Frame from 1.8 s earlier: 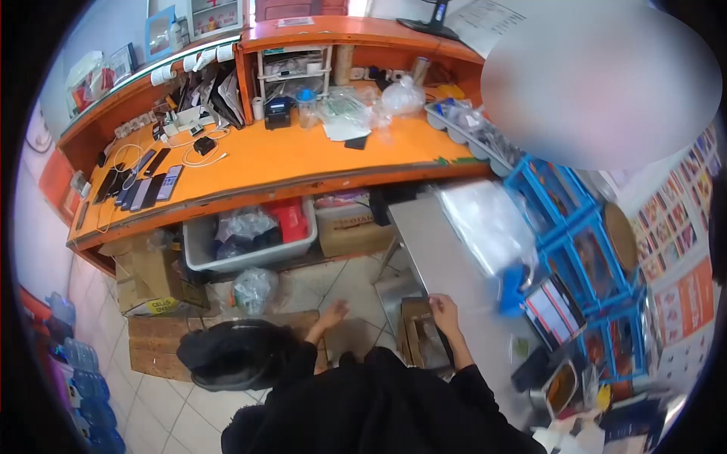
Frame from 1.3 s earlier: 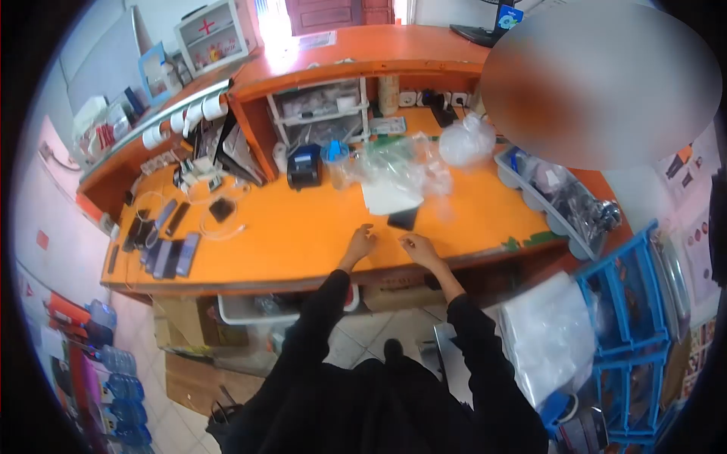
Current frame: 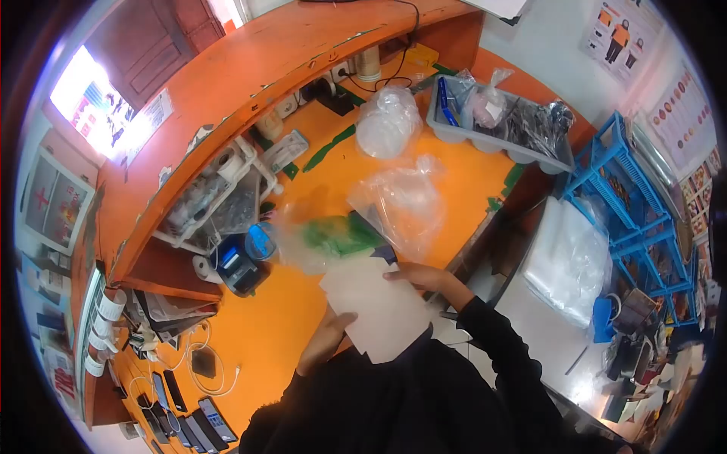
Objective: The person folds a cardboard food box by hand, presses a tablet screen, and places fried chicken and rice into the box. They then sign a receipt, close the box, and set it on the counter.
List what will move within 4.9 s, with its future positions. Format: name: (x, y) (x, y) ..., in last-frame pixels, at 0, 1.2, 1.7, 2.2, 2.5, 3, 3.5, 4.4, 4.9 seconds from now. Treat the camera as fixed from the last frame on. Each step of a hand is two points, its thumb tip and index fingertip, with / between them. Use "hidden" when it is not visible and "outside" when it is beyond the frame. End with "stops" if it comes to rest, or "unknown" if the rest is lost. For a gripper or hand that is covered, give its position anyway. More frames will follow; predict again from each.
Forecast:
printed cardboard food box: (377, 306) (319, 278) (422, 237) (587, 269) (612, 294) (625, 342) (614, 350) (607, 345) (614, 360)
clear plastic bag with green contents: (337, 236) (425, 182) (412, 192) (397, 202) stops
left hand: (356, 315)/(361, 293) (304, 325)/(293, 300) (376, 297)/(384, 277) (572, 311)/(560, 280) (590, 308)/(594, 309) (619, 349)/(623, 338) (599, 355)/(605, 340) (607, 338)/(598, 328) (612, 350)/(613, 341)
right hand: (388, 278)/(384, 277) (435, 202)/(440, 197) (451, 289)/(444, 271) (557, 321)/(568, 309) (609, 334)/(609, 329) (617, 365)/(618, 358) (614, 365)/(613, 358) (606, 356)/(599, 353) (620, 372)/(618, 367)

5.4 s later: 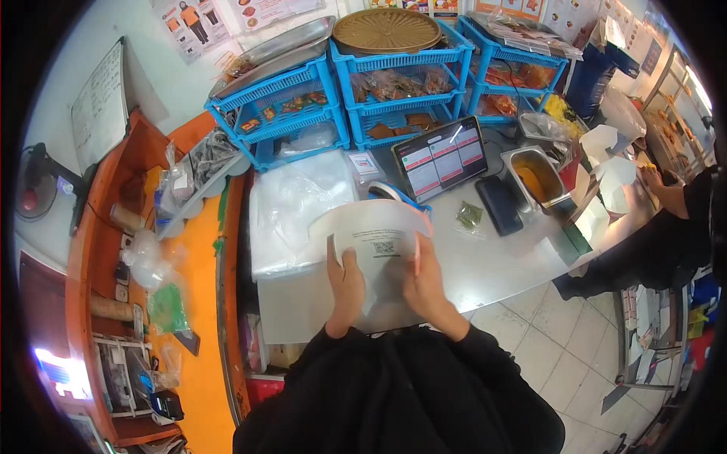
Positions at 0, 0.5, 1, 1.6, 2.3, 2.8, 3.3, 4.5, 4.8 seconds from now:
printed cardboard food box: (382, 261) (386, 255) (395, 269) (400, 263) (400, 261) (401, 263) (400, 263) (370, 256) (340, 229)
left hand: (357, 246)/(344, 229) (343, 239)/(352, 224) (358, 250)/(332, 234) (367, 245)/(358, 226) (377, 225)/(372, 213) (380, 238)/(372, 226) (380, 232)/(381, 224) (325, 221)/(323, 207) (293, 194)/(286, 177)
right hand: (398, 264)/(406, 233) (399, 258)/(402, 232) (405, 256)/(412, 240) (432, 235)/(431, 214) (418, 218)/(421, 203) (429, 235)/(426, 214) (418, 237)/(414, 221) (395, 198)/(391, 190) (361, 176)/(359, 167)

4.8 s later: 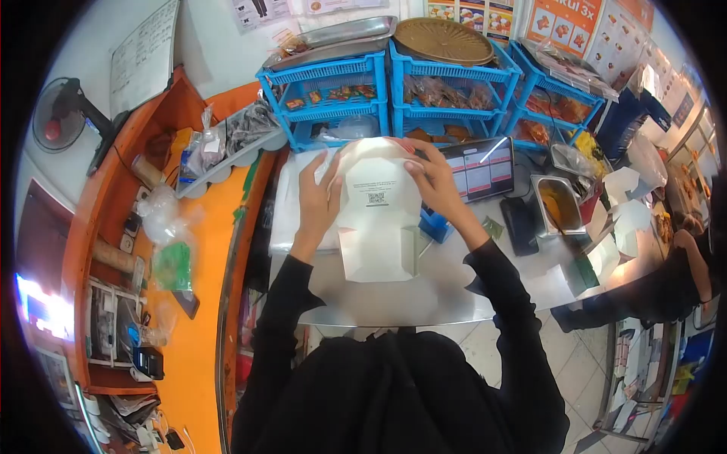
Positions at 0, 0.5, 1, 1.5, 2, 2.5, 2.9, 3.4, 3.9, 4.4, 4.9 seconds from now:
printed cardboard food box: (377, 213) (351, 217) (335, 216) (325, 224) (343, 225) (366, 232) (349, 210) (314, 187) (277, 204) (287, 184) (273, 195)
printed cardboard food box: hidden (357, 232) (335, 234) stops
left hand: (339, 171)/(335, 154) (301, 171)/(304, 168) (293, 187)/(299, 191) (255, 186)/(266, 180) (268, 199)/(278, 192) (281, 202)/(290, 200) (366, 203)/(384, 214) (368, 255)/(377, 237) (328, 253)/(335, 233) (323, 257)/(325, 238) (325, 271)/(326, 253)
right hand: (406, 168)/(405, 160) (388, 238)/(402, 205) (378, 227)/(378, 213) (401, 249)/(390, 227) (420, 247)/(415, 232) (439, 244)/(429, 237) (407, 265)/(400, 261) (390, 244)/(389, 236) (344, 250)/(345, 244) (331, 251)/(334, 248) (315, 276)/(315, 267)

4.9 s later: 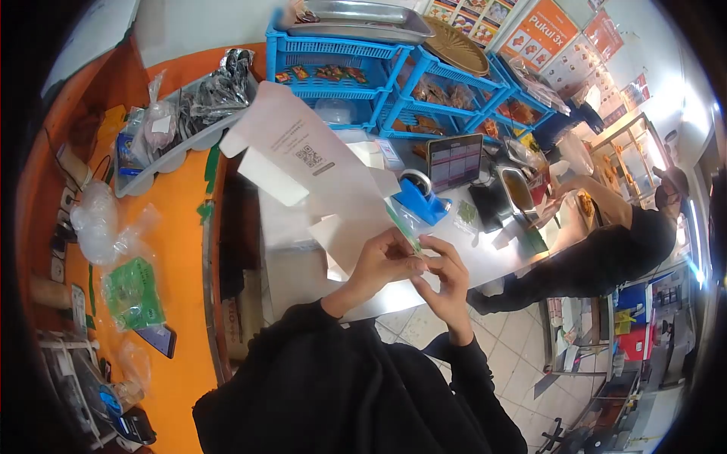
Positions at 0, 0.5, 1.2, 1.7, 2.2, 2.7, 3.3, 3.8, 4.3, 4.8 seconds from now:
printed cardboard food box: (332, 187) (380, 198) (360, 244) (341, 218) (330, 240) (368, 258) (330, 241) (318, 218) (308, 258) (303, 260)
left hand: (419, 266)/(412, 248) (413, 266)/(415, 245) (351, 228)/(364, 192) (354, 231)/(341, 222) (362, 251)/(359, 239) (360, 288)/(376, 242) (355, 256)/(353, 246) (358, 243)/(359, 233) (340, 262)/(345, 248) (329, 257)/(333, 242)
right hand: (416, 273)/(417, 264) (436, 228)/(453, 205) (406, 246)/(400, 230) (377, 235)/(377, 232) (372, 249)/(375, 241) (436, 234)/(438, 234) (411, 263)/(430, 256) (397, 258)/(396, 252) (383, 242)/(385, 248) (384, 260)/(389, 257)

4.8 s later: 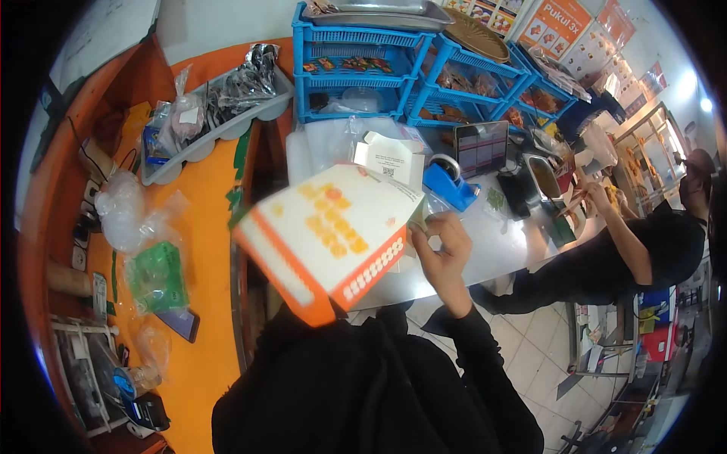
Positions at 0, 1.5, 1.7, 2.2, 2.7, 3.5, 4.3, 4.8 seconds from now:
printed cardboard food box: (335, 233) (455, 245) (450, 259) (432, 249) (420, 258) (436, 260) (449, 267) (444, 255)
left hand: (361, 231)/(365, 217) (396, 248)/(424, 227) (403, 254)/(411, 238) (405, 282)/(392, 259) (369, 245)/(370, 238) (380, 254)/(382, 246) (387, 257)/(391, 251) (396, 243)/(400, 228)
right hand: (417, 230)/(422, 226) (438, 233)/(438, 226) (441, 236)/(440, 232) (420, 248)/(419, 246) (399, 252)/(403, 248) (400, 248)/(402, 240) (400, 258)/(404, 254) (399, 243)/(397, 234)

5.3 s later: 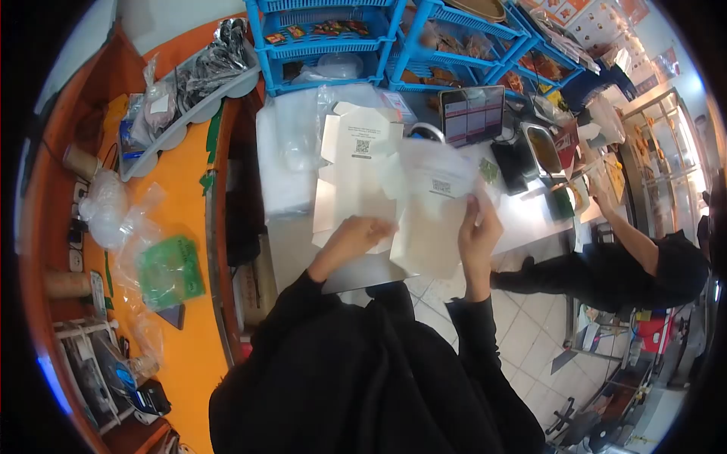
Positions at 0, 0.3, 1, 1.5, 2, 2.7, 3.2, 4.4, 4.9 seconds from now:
printed cardboard food box: (434, 210) (458, 225) (516, 221) (515, 214) (508, 206) (482, 230) (478, 240) (513, 239) (515, 236)
left hand: (393, 226)/(387, 231) (456, 196)/(452, 193) (513, 206)/(515, 203) (530, 212)/(529, 201) (545, 216)/(537, 182) (470, 215)/(479, 188) (462, 227)/(473, 198) (501, 230)/(501, 227) (510, 240)/(509, 231)
right hand: (471, 202)/(473, 184) (476, 219)/(472, 202) (537, 210)/(536, 206) (547, 216)/(553, 210) (518, 201)/(536, 183) (506, 210)/(504, 203) (493, 199)/(487, 201) (525, 230)/(515, 209) (511, 221)/(518, 217)

